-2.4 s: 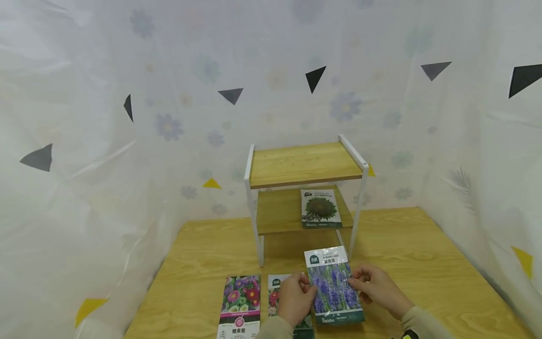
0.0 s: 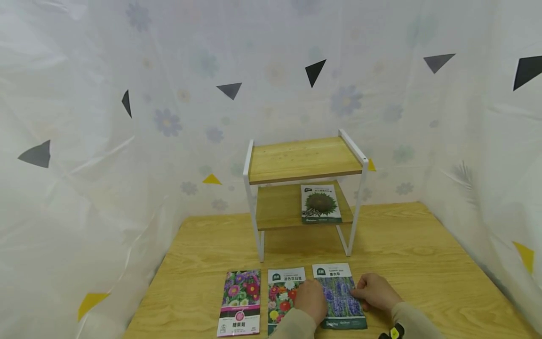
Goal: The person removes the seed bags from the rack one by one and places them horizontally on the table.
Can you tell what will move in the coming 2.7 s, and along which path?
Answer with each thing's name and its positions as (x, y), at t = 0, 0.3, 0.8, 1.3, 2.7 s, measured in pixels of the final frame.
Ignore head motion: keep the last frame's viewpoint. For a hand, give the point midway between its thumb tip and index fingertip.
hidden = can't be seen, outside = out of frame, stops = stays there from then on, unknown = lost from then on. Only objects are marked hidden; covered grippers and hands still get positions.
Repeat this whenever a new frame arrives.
left hand: (323, 296) (324, 297) (325, 283) (306, 238) (304, 199)
right hand: (357, 294) (358, 294) (358, 290) (350, 258) (325, 203)

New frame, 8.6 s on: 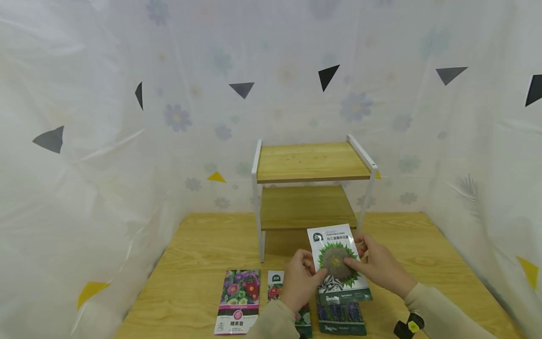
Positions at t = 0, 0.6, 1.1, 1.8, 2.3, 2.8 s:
sunflower seed packet: (338, 263) (356, 279) (376, 292) (387, 301) (387, 302) hidden
left hand: (324, 263) (339, 274) (362, 284) (377, 309) (380, 317) unknown
right hand: (351, 252) (367, 266) (389, 277) (400, 289) (400, 292) unknown

